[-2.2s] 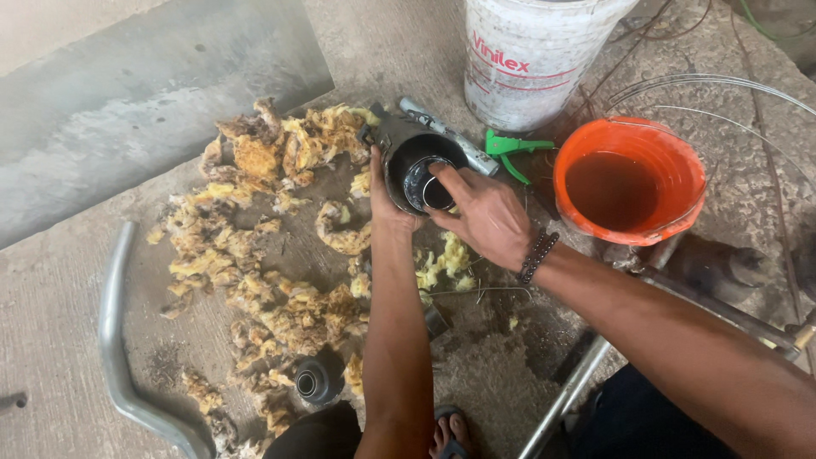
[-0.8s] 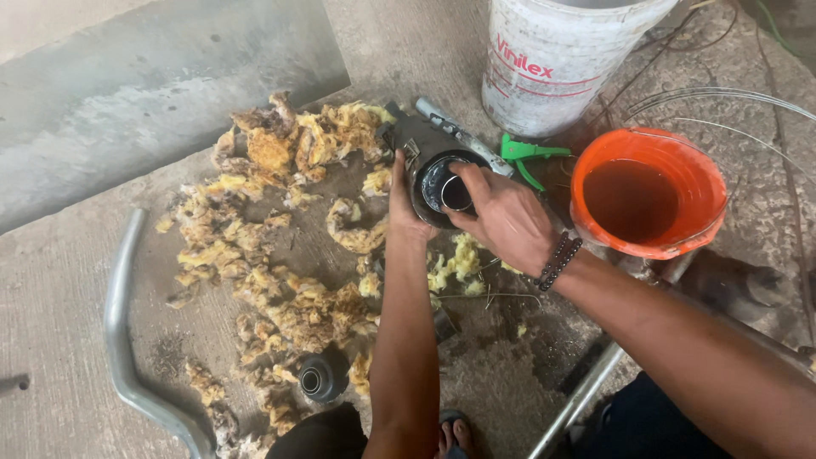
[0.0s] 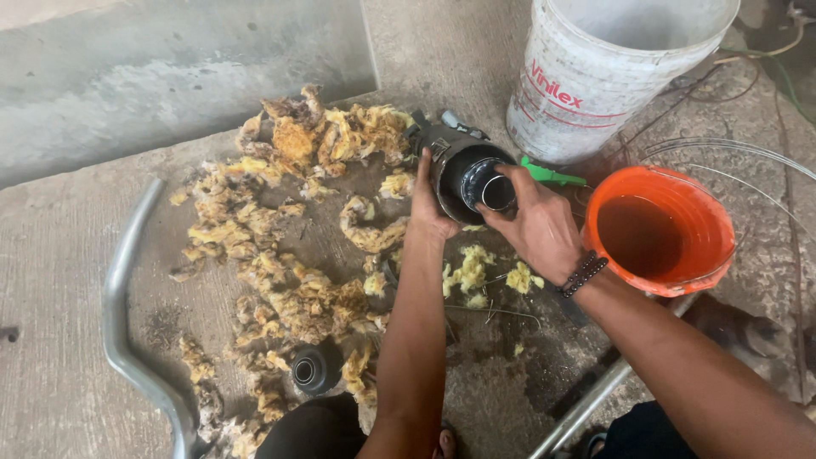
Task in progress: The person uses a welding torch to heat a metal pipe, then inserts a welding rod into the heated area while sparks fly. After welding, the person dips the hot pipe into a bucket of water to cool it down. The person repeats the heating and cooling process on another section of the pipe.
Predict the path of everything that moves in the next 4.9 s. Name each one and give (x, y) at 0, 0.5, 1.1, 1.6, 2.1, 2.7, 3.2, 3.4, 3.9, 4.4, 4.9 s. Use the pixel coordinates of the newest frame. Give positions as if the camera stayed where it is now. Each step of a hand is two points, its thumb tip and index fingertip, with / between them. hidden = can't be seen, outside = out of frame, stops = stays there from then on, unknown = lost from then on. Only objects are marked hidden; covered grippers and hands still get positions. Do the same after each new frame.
black muffler canister: (450, 156) (453, 157) (452, 156) (448, 155) (452, 160) (453, 159) (484, 176) (491, 181) (495, 175) stops
metal inner tube with black end cap: (490, 187) (488, 181) (484, 179) (481, 158) (483, 186) (488, 178) (541, 209) (547, 214) (548, 206) stops
left hand: (427, 150)/(477, 165) (428, 151)/(483, 168) (425, 146)/(481, 161) (413, 143)/(473, 171) (428, 151)/(481, 167) (429, 148)/(485, 173) (479, 161)/(513, 175) (483, 163)/(514, 179) stops
right hand: (487, 215)/(501, 178) (481, 207)/(490, 166) (478, 206)/(486, 164) (514, 198)/(516, 142) (468, 209)/(497, 178) (481, 201)/(501, 172) (525, 223)/(560, 231) (537, 227)/(561, 241) (537, 219)/(567, 222) (533, 207)/(563, 217) (526, 211)/(546, 245)

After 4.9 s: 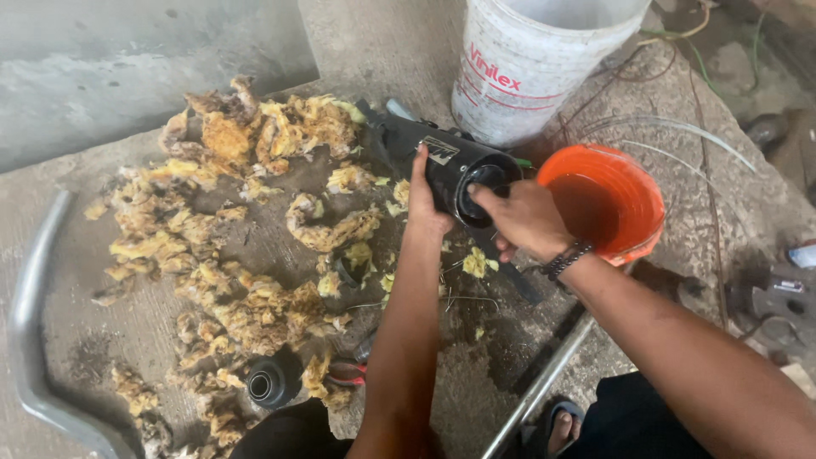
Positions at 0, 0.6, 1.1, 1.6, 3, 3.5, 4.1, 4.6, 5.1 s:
black muffler canister: (436, 161) (408, 154) (399, 156) (389, 151) (395, 162) (386, 162) (384, 160) (379, 159) (364, 147)
metal inner tube with black end cap: (487, 191) (457, 193) (431, 196) (426, 182) (435, 197) (424, 191) (413, 191) (408, 186) (390, 165)
left hand: (427, 147)/(459, 161) (380, 160)/(430, 156) (362, 164)/(411, 156) (356, 159)/(407, 148) (363, 159)/(413, 152) (354, 159)/(406, 153) (356, 157)/(409, 156) (348, 159)/(408, 159) (337, 152)/(388, 155)
right hand: (469, 197)/(492, 229) (456, 230)/(479, 181) (423, 229)/(443, 190) (416, 211)/(436, 171) (433, 221)/(438, 181) (422, 219)/(428, 175) (410, 217)/(418, 175) (405, 211)/(417, 172) (385, 193)/(399, 158)

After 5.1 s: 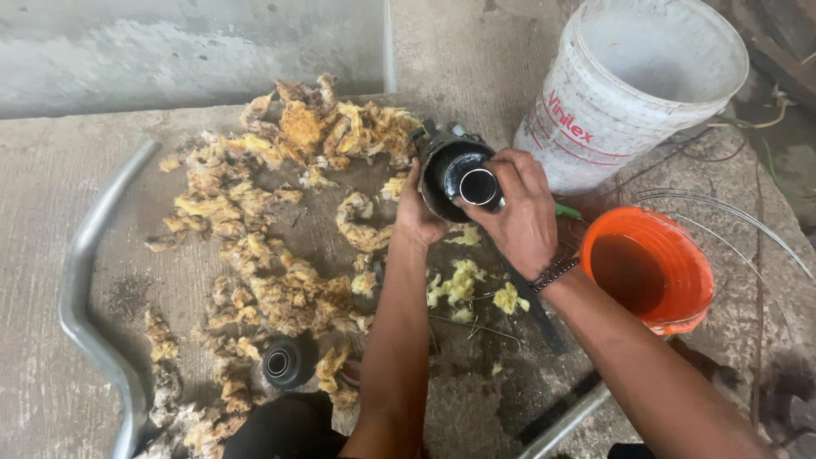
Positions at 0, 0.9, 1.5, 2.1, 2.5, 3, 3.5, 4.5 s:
black muffler canister: (444, 162) (462, 164) (493, 193) (495, 226) (494, 224) (492, 228) (489, 225) (497, 219)
metal inner tube with black end cap: (474, 182) (496, 196) (534, 237) (532, 288) (530, 288) (530, 293) (527, 288) (532, 277)
left hand: (419, 161)/(463, 174) (436, 156)/(481, 169) (473, 177)/(511, 191) (487, 222)/(513, 237) (493, 220)/(515, 235) (494, 226)/(511, 240) (494, 219)/(510, 235) (500, 209)/(514, 225)
right hand: (462, 206)/(485, 178) (484, 220)/(507, 188) (503, 258)/(541, 256) (508, 306)/(523, 319) (512, 310)/(524, 321) (513, 308)/(530, 321) (512, 305)/(529, 324) (511, 303)/(542, 314)

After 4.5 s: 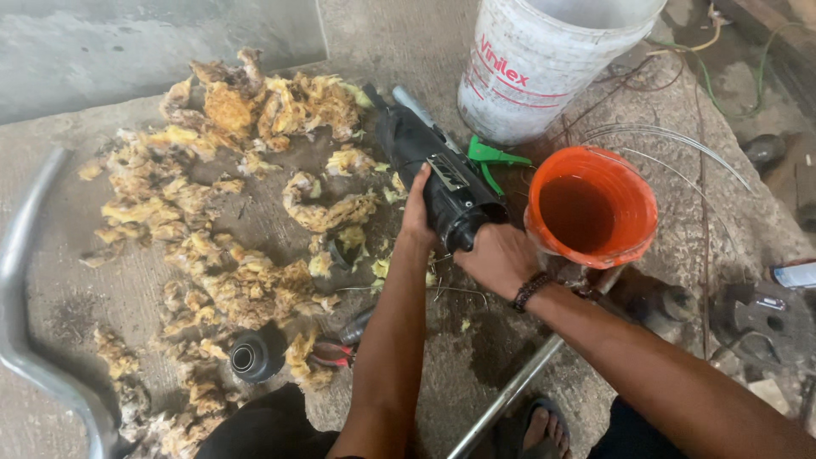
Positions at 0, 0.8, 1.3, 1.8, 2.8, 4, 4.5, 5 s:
black muffler canister: (436, 176) (415, 147) (401, 138) (402, 132) (399, 128) (403, 123) (410, 125) (384, 127)
metal inner tube with black end cap: (472, 229) (444, 192) (421, 177) (424, 172) (419, 154) hidden hidden (583, 156)
left hand: (434, 165)/(456, 180) (385, 132)/(429, 146) (367, 127)/(416, 134) (370, 120)/(423, 132) (367, 120)/(415, 127) (355, 105)/(422, 121) (365, 111)/(424, 122) (353, 138)/(406, 126)
right hand: (454, 258)/(487, 264) (456, 233)/(449, 178) (434, 210)/(430, 165) (435, 205)/(414, 163) (417, 184)/(421, 147) unknown

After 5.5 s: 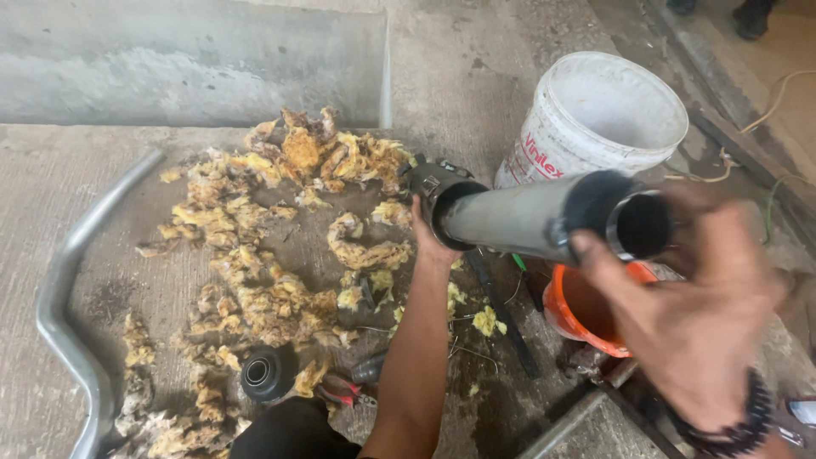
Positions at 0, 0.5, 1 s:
metal inner tube with black end cap: (542, 218) (478, 246) (482, 231)
left hand: (414, 204)/(462, 204) (426, 184)/(454, 205) (427, 188)/(457, 197)
right hand: (588, 241)/(659, 199) (472, 286)/(501, 253) (468, 258)/(492, 229)

